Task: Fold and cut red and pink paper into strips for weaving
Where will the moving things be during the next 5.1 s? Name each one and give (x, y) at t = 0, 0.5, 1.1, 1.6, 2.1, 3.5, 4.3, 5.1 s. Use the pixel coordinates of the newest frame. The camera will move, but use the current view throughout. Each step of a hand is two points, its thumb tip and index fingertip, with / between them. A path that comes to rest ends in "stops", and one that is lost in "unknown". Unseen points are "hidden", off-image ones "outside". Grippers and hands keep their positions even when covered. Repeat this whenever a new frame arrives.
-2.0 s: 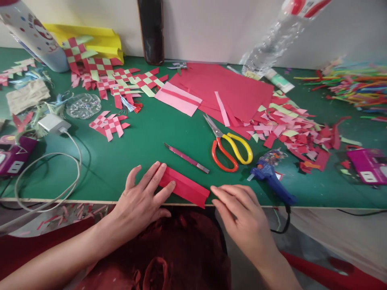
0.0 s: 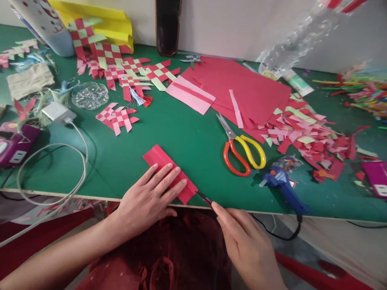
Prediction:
folded red paper strip: (171, 173) (170, 173) (170, 173) (170, 174) (170, 173) (171, 174) hidden (172, 182)
pink craft knife: (211, 204) (212, 210) (214, 202) (213, 201) (211, 197) (209, 189) (204, 184) (202, 187)
right hand: (224, 220)/(212, 203) (224, 220)/(214, 208) (223, 209)/(213, 197) (220, 205)/(212, 195) (220, 202)/(211, 192) (216, 192)/(207, 183) (212, 185)/(202, 178) (209, 191)/(200, 182)

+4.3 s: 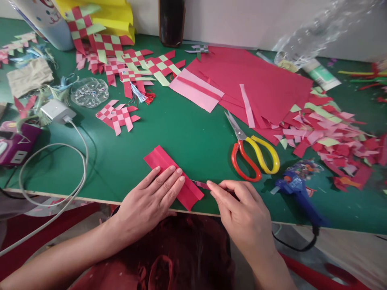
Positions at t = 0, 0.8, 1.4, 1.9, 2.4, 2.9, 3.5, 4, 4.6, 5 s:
pink craft knife: (209, 188) (206, 192) (203, 193) (201, 189) (201, 186) (201, 181) (199, 181) (195, 176) (192, 172) (192, 170)
right hand: (217, 191)/(207, 182) (214, 197)/(205, 187) (213, 200)/(202, 189) (210, 194)/(201, 186) (209, 190)/(200, 182) (205, 185)/(198, 177) (202, 185)/(195, 177) (200, 180)/(193, 172) (196, 176)/(190, 167) (194, 172)/(189, 164)

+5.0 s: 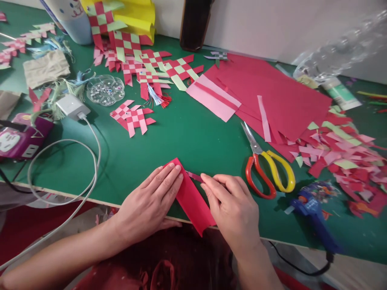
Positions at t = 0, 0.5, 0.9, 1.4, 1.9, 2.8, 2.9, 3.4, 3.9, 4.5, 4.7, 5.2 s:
folded red paper strip: (190, 197) (191, 197) (191, 197) (191, 197) (191, 197) (189, 196) (190, 195) (196, 188) (196, 188) (199, 188) (198, 188) (199, 197)
pink craft knife: (203, 180) (206, 180) (206, 178) (203, 175) (200, 172) (212, 167) stops
narrow red paper offcut: hidden hidden hidden hidden hidden hidden hidden (264, 140) (277, 132) hidden hidden hidden
right hand: (208, 184)/(203, 175) (210, 185)/(205, 175) (210, 183)/(205, 174) (208, 180)/(202, 171) (205, 176)/(201, 168) (204, 196)/(212, 192) (203, 200)/(210, 202) (274, 134)/(276, 144) (277, 117)/(283, 122) (216, 195)/(215, 182) (218, 194)/(212, 188) (219, 204)/(209, 196)

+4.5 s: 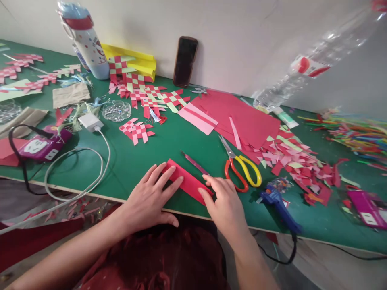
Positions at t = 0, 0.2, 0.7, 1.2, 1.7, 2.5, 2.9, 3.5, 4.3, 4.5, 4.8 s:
folded red paper strip: (189, 184) (188, 183) (189, 190) (190, 189) (187, 187) (191, 192) (192, 193) (190, 194) stops
left hand: (180, 222)/(183, 178) (176, 184)/(183, 169) (178, 183)/(184, 179) (184, 205)/(187, 180) (186, 214)/(186, 184) (179, 177)/(182, 178) (174, 180)/(178, 181) (171, 179)/(174, 179) (167, 183)/(173, 185) (166, 182)/(173, 183) (163, 181)/(172, 183)
right hand: (202, 188)/(201, 178) (203, 187)/(199, 183) (205, 195)/(197, 189) (205, 197)/(196, 189) (205, 198)/(197, 190) (216, 200)/(205, 193) (216, 202)/(204, 194) stops

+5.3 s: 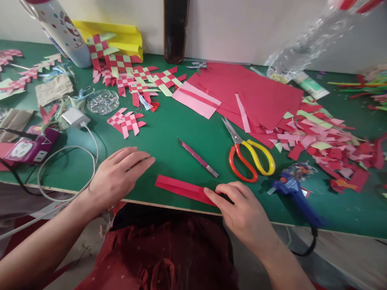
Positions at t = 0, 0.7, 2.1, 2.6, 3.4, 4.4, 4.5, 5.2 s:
left hand: (137, 168)/(155, 164) (180, 228)/(186, 187) (188, 225)/(190, 185) (188, 223)/(190, 187) (181, 220)/(187, 187) (196, 222)/(196, 183) (195, 224)/(195, 183) (193, 226)/(195, 185)
right hand: (219, 196)/(205, 190) (225, 201)/(213, 195) (227, 198)/(218, 190) (222, 196)/(212, 192) (204, 189)/(207, 189) (204, 189)/(207, 190) (206, 191)/(209, 192) (213, 191)/(215, 191)

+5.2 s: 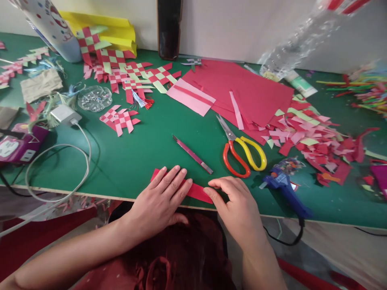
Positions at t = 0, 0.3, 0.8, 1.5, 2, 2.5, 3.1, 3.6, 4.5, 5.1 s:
folded red paper strip: (184, 187) (183, 186) (184, 186) (181, 185) (185, 189) (184, 196) (180, 190) (177, 192) (167, 191) (167, 190)
left hand: (188, 222)/(191, 181) (189, 222)/(191, 182) (171, 211)/(174, 176) (168, 176)/(168, 174) (170, 180)/(168, 180) (175, 191)/(175, 188) (167, 181)/(167, 182) (164, 179)/(166, 185) (143, 178)/(155, 180) (138, 182)/(151, 180)
right hand: (208, 186)/(210, 187) (207, 186)/(210, 187) (207, 184)/(211, 188) (201, 187)/(201, 184) (208, 184)/(207, 192) (195, 190)/(193, 197) (215, 186)/(211, 187) (191, 191)/(189, 192) (197, 203)/(185, 198) (197, 208)/(186, 200)

